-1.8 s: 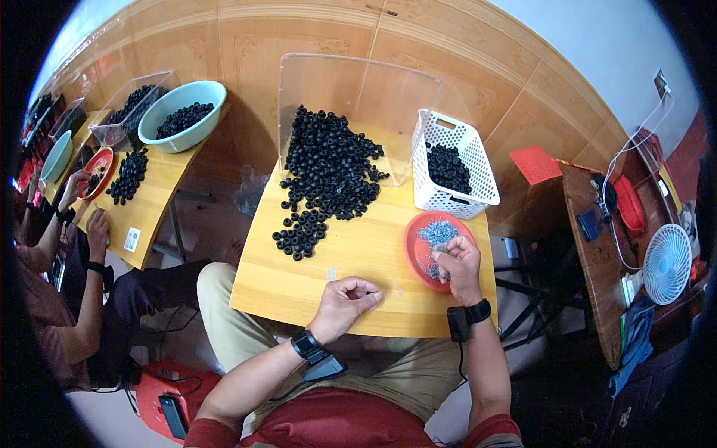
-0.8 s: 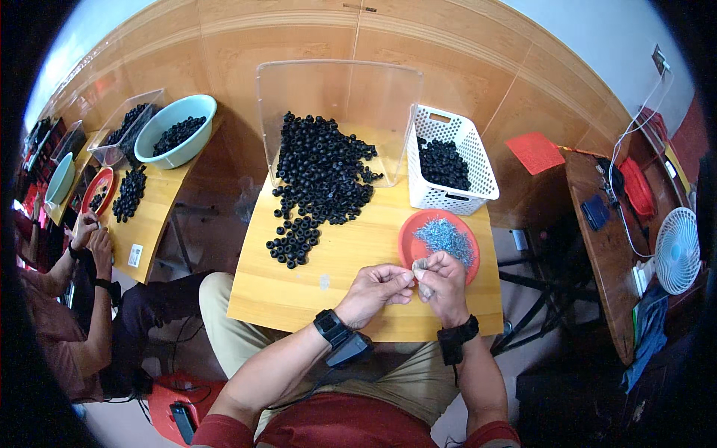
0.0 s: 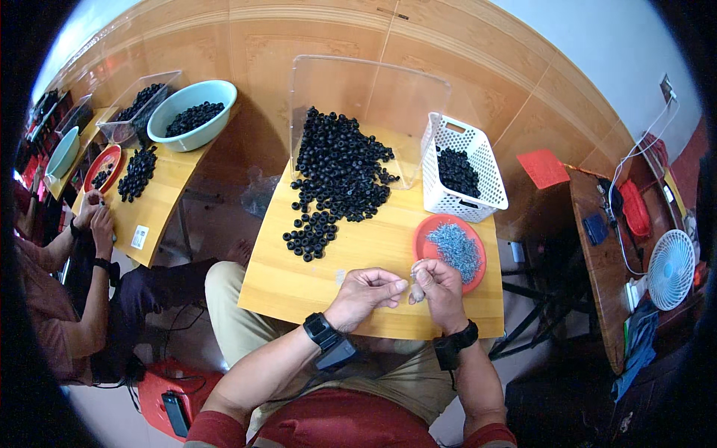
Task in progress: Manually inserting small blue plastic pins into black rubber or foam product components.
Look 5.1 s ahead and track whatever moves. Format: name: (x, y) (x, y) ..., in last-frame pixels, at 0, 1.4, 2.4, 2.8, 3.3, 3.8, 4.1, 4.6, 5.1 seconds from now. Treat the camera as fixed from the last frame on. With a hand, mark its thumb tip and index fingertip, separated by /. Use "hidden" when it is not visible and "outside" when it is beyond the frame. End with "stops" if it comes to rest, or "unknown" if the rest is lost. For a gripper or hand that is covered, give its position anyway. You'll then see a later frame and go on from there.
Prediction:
small black plug: hidden hidden (369, 253) (365, 270) (360, 282) (355, 287) hidden hidden hidden
left hand: (400, 284)/(404, 285) (355, 292)/(353, 283) (354, 294)/(354, 286) (353, 295)/(351, 287) (352, 296)/(351, 287) (352, 295)/(352, 287) (352, 297)/(352, 288) (351, 298)/(350, 287) (352, 296)/(348, 282)
right hand: (418, 272)/(413, 273) (366, 242)/(369, 228) (368, 257)/(367, 252) (368, 275)/(363, 267) (361, 286)/(356, 278) (359, 290)/(351, 282) (358, 292)/(351, 285) stops

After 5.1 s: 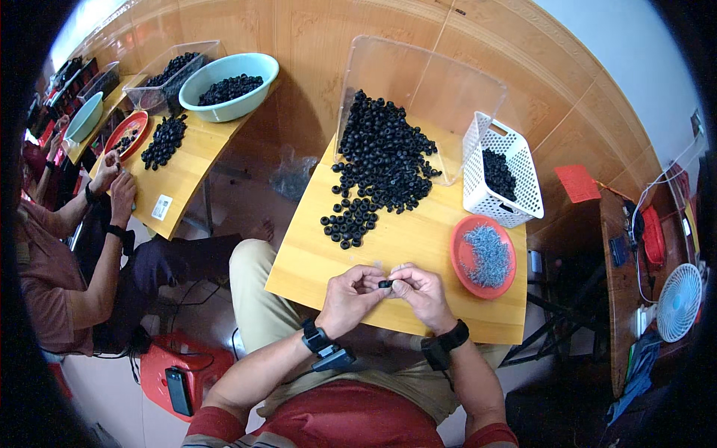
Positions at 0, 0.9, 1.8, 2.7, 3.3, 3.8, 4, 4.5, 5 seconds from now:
black ring-shaped component: hidden hidden hidden hidden hidden hidden (377, 233) (387, 263) (387, 285)
left hand: (386, 289)/(383, 274) (386, 291)/(381, 276) (391, 295)/(390, 281) (389, 288)/(388, 273) (389, 289)/(388, 277) (388, 288)/(386, 278) (388, 287)/(386, 278) (377, 277)/(371, 261) (384, 290)/(387, 280)
right hand: (395, 283)/(389, 281) (393, 286)/(384, 284) (394, 282)/(393, 279) (408, 222)/(409, 207) (400, 223)/(402, 215) (380, 233)/(379, 220) (380, 240)/(379, 229) (388, 270)/(393, 259) (438, 276)/(441, 268)

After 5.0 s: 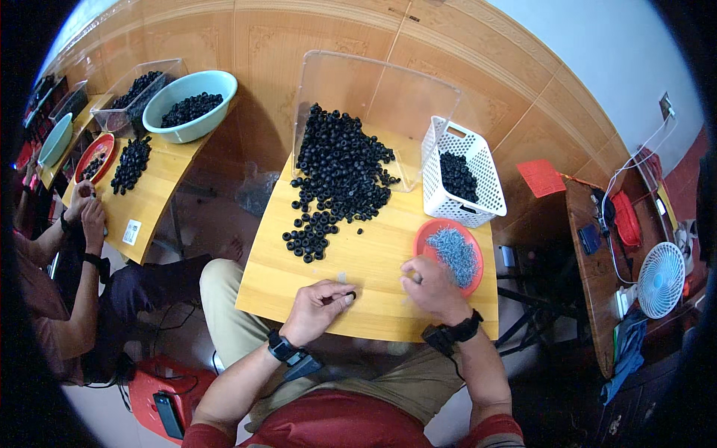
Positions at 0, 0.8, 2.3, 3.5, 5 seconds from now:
black ring-shaped component: (352, 295) (348, 293) hidden hidden (383, 284)
left hand: (350, 299)/(352, 289) (350, 299)/(352, 287) (414, 280)/(415, 274) (429, 265)/(432, 267) (386, 287)/(387, 280)
right hand: (402, 281)/(404, 273) (434, 267)/(431, 265) (439, 267)/(437, 263) (442, 267)/(441, 259) (413, 282)/(408, 280)

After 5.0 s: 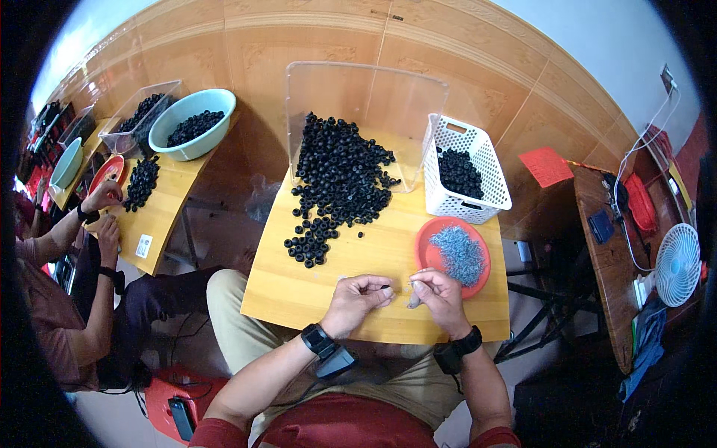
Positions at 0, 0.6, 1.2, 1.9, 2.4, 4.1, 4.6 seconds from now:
black ring-shaped component: (385, 287) (376, 293) (376, 298) (358, 288) (355, 290) stops
left hand: (388, 290)/(390, 282) (382, 298)/(379, 291) (381, 304)/(378, 296) (360, 294)/(355, 284) (359, 296)/(354, 286) stops
right hand: (416, 283)/(411, 282) (400, 291)/(394, 290) (386, 297)/(383, 297) (367, 273)/(367, 264) (364, 241)/(366, 233) (374, 283)/(372, 280) (369, 281)/(365, 276)

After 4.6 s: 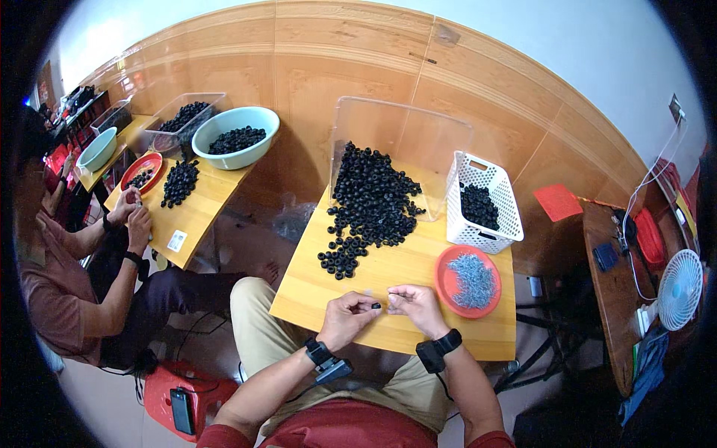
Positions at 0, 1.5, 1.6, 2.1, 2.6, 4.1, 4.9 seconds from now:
black ring-shaped component: hidden hidden hidden hidden hidden (369, 284) (389, 307)
left hand: (378, 311)/(374, 303) (380, 310)/(370, 299) (379, 311)/(371, 300) (381, 312)/(380, 303) (382, 313)/(381, 305) (352, 307)/(350, 297) (391, 315)/(390, 304)
right hand: (391, 297)/(387, 292) (385, 304)/(377, 304) (385, 304)/(377, 304) (388, 304)/(382, 303) (386, 303)/(386, 301) (366, 288)/(367, 282) (398, 306)/(390, 308)

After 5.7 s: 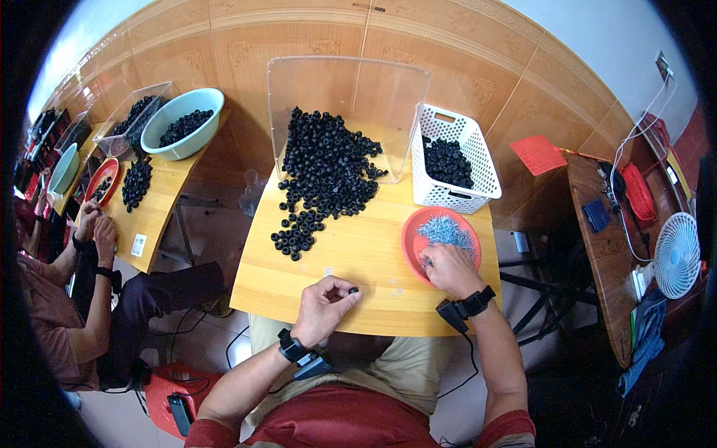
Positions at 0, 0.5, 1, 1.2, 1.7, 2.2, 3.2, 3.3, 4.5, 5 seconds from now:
black ring-shaped component: (353, 290) (354, 290) (356, 290) (358, 291) hidden hidden hidden hidden (372, 282) (369, 285)
small blue pin: hidden hidden hidden hidden (429, 260) (422, 276) hidden hidden (380, 284) (377, 284)
left hand: (358, 295)/(352, 291) (359, 295)/(353, 290) (360, 295)/(355, 291) (362, 294)/(357, 290) (383, 287)/(385, 280) (413, 280)/(419, 279) (402, 285)/(406, 286) (401, 286)/(406, 285) (375, 290)/(375, 279) (370, 292)/(367, 282)
right hand: (432, 261)/(429, 262) (429, 265)/(427, 262) (430, 261)/(431, 260) (432, 259)/(431, 256) (433, 261)/(431, 258) (426, 282)/(423, 275) (413, 284)/(408, 280) (413, 283)/(408, 280) (387, 285)/(384, 283) (381, 284)/(378, 283)

